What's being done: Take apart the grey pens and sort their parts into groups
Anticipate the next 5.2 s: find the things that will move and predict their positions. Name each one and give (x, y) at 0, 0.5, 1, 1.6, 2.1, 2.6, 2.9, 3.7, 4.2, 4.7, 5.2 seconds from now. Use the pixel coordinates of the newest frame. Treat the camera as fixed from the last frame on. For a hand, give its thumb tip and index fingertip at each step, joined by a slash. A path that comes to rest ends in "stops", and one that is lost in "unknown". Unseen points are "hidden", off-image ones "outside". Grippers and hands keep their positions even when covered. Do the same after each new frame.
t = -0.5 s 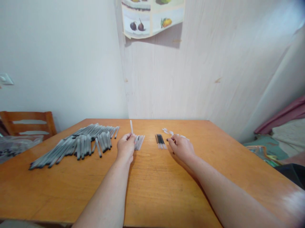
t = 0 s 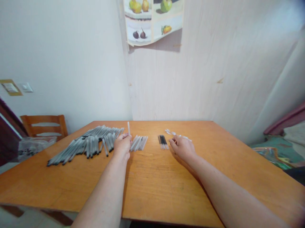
translucent grey pen barrel: (129, 130) (130, 138) (131, 141) stops
grey pen: hidden hidden hidden hidden hidden hidden hidden hidden (94, 145) (138, 132) (167, 147)
clear pen cap: hidden hidden hidden hidden hidden hidden hidden hidden hidden (136, 124) (173, 135)
black pen end plug: hidden hidden hidden hidden hidden hidden hidden hidden hidden (140, 144) (159, 159)
left hand: (132, 136)/(131, 134) (128, 144)/(128, 143) (128, 146)/(128, 146) (128, 145)/(129, 146) (127, 145)/(128, 146) (118, 142)/(119, 142) (108, 146)/(106, 144) (108, 148)/(103, 146) (109, 147)/(107, 146) (140, 136)/(140, 135) (167, 151)/(169, 149)
right hand: (171, 140)/(173, 144) (170, 141)/(173, 146) (170, 141)/(173, 146) (171, 141)/(174, 146) (171, 140)/(174, 146) (170, 142)/(172, 147) (169, 143)/(172, 148) (169, 145)/(172, 150) (169, 144)/(172, 149) (169, 143)/(171, 148) (175, 131)/(171, 137)

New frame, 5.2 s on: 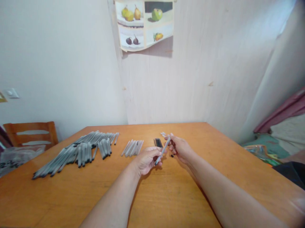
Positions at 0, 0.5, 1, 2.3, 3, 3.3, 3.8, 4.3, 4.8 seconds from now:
grey pen: (163, 151) (165, 146) (165, 144) (147, 141) (144, 143) (146, 142) stops
clear pen cap: (169, 139) (168, 140) (168, 139) (182, 141) hidden hidden hidden hidden hidden
black pen end plug: (155, 163) hidden hidden hidden (142, 155) (150, 153) (154, 152) (155, 150) (156, 149)
left hand: (162, 155)/(165, 153) (164, 149)/(164, 153) (164, 147)/(164, 153) (147, 141)/(148, 145) (145, 143)/(147, 143) (148, 142)/(148, 142) (150, 142)/(150, 141) (151, 141)/(150, 142) (152, 142)/(149, 144)
right hand: (170, 135)/(166, 140) (169, 135)/(168, 142) (168, 134)/(168, 141) (182, 145)/(183, 145) (174, 139)/(174, 143) (155, 152)/(157, 156) (152, 151)/(154, 156) (154, 150)/(157, 156) (156, 153)/(158, 155)

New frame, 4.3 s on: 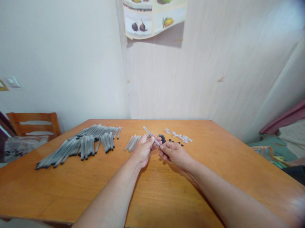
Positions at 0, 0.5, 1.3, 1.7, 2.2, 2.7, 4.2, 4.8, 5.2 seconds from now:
black pen end plug: (160, 146) (161, 145) (162, 146) (161, 146) (161, 145) (161, 145) (161, 146) (181, 145) (180, 150)
right hand: (159, 146)/(161, 153) (161, 149)/(162, 151) (160, 146)/(161, 150) (160, 148)/(163, 150) (160, 147)/(161, 150) (161, 145)/(161, 151) (163, 150)/(162, 150) (183, 145)/(183, 146) (182, 149)/(183, 148)

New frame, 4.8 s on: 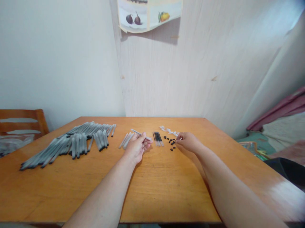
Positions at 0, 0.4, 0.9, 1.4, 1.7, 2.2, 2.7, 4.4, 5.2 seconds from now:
grey pen: (142, 136) (142, 135) (143, 135) (144, 135) (139, 133) (116, 130) (117, 129) hidden (126, 138)
black ink refill: hidden hidden hidden (153, 141) (150, 139) (157, 133) (160, 139) stops
left hand: (146, 133)/(145, 137) (147, 133)/(145, 137) (148, 133)/(147, 138) (150, 134)/(148, 138) (145, 132)/(144, 135) (123, 127)/(123, 130) (121, 129)/(123, 130) unknown
right hand: (177, 142)/(177, 142) (177, 146)/(177, 145) (167, 139)/(167, 143) (157, 144)/(156, 146) (160, 143)/(161, 146) (168, 140)/(169, 143) (165, 141)/(167, 143) stops

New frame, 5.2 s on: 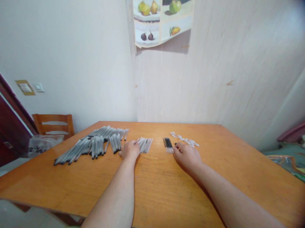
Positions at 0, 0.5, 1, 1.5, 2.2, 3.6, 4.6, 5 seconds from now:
grey pen: hidden hidden hidden hidden (111, 142) (172, 145) (174, 146) (174, 146)
left hand: (139, 143)/(138, 144) (136, 141)/(136, 142) (125, 141)/(124, 140) (119, 144)/(114, 144) (117, 146)/(114, 147) (167, 149)/(166, 151) (171, 148)/(173, 154) (171, 147)/(173, 154)
right hand: (175, 148)/(177, 151) (176, 147)/(178, 151) (176, 147)/(179, 151) (176, 147)/(179, 152) (176, 148)/(179, 153) (182, 136)/(184, 141) (180, 137)/(183, 142) (180, 137)/(184, 142)

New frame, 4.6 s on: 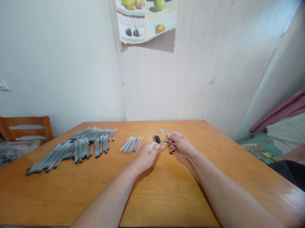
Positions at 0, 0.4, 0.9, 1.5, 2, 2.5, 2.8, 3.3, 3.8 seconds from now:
grey pen: (162, 143) (162, 143) (162, 143) (162, 143) (161, 142) (162, 142) (155, 141) (146, 139) (144, 142)
clear pen cap: (167, 139) (168, 139) (168, 139) (168, 139) (167, 138) (167, 139) (181, 128) (184, 140) (183, 141)
left hand: (159, 146)/(161, 151) (160, 145)/(162, 151) (160, 144)/(161, 151) (162, 145)/(161, 150) (160, 146)/(160, 150) (159, 144)/(160, 150) (153, 140)/(154, 148) (145, 138)/(148, 143) (144, 141)/(147, 142)
right hand: (167, 134)/(171, 139) (167, 134)/(171, 139) (167, 134)/(171, 139) (168, 134)/(171, 138) (168, 133)/(171, 138) (170, 132)/(172, 137) (183, 126)/(184, 128) (186, 139)/(186, 142) (186, 143)/(186, 145)

